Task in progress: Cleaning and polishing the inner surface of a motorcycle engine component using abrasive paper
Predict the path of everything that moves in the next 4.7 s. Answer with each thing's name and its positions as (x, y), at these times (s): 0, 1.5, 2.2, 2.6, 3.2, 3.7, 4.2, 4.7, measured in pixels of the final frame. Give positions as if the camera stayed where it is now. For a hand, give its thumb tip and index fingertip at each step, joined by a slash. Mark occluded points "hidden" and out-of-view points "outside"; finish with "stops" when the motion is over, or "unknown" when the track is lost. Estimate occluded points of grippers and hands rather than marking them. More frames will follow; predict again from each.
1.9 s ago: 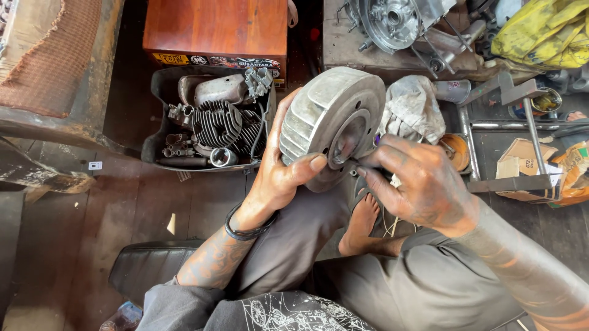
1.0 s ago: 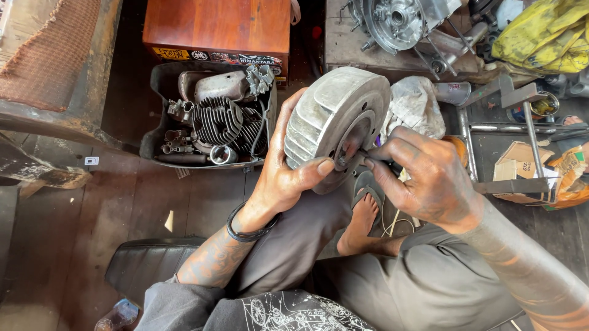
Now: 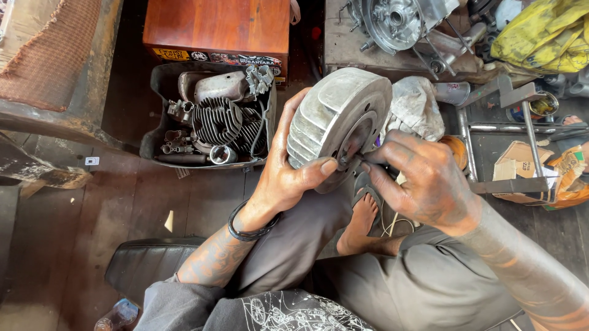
small dark piece of abrasive paper: (368, 161) (362, 164) (363, 163) (412, 149) (387, 222) (368, 245) hidden hidden
left hand: (330, 168)/(318, 93) (330, 168)/(317, 94) (328, 172)/(319, 95) (315, 174)/(312, 97) (297, 183)/(303, 98) (306, 195)/(312, 104) (302, 191)/(308, 100) (306, 188)/(308, 98)
right hand: (373, 168)/(374, 163) (370, 173)/(369, 168) (368, 173)/(367, 166) (405, 157)/(408, 151) (395, 233)/(383, 215) (378, 259)/(361, 237) (392, 212)/(388, 196) (394, 201)/(391, 185)

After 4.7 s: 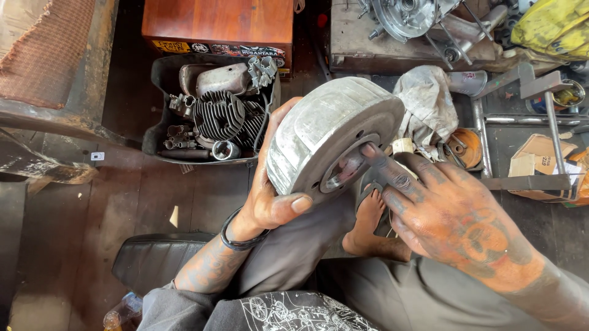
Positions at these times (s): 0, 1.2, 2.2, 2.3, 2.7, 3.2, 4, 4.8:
finned aluminium cylinder head: (335, 142) (334, 148) (343, 151) (346, 154) (341, 148) (341, 149) (343, 150) (346, 145)
small dark piece of abrasive paper: hidden (385, 270) (352, 191) (354, 191) (349, 186) hidden hidden hidden
left hand: (299, 205)/(304, 102) (303, 207)/(306, 106) (320, 219)/(321, 113) (323, 223)/(326, 118) (322, 214)/(320, 112) (320, 218)/(320, 112) (324, 215)/(320, 113) (325, 209)/(323, 108)
right hand: (398, 210)/(396, 193) (387, 284)/(368, 267) (366, 203)/(358, 193) (367, 202)/(362, 193) (366, 195)/(358, 186) (369, 193)/(356, 185) (386, 174)/(367, 163) (375, 188)/(363, 179)

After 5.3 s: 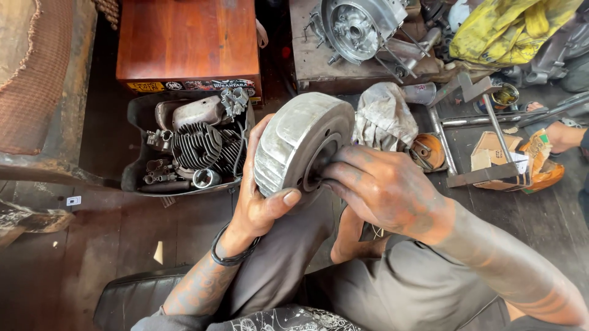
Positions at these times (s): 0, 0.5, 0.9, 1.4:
right hand: (334, 184)/(326, 175) (338, 172)/(323, 163) (327, 167)/(317, 160) (331, 186)/(319, 175)

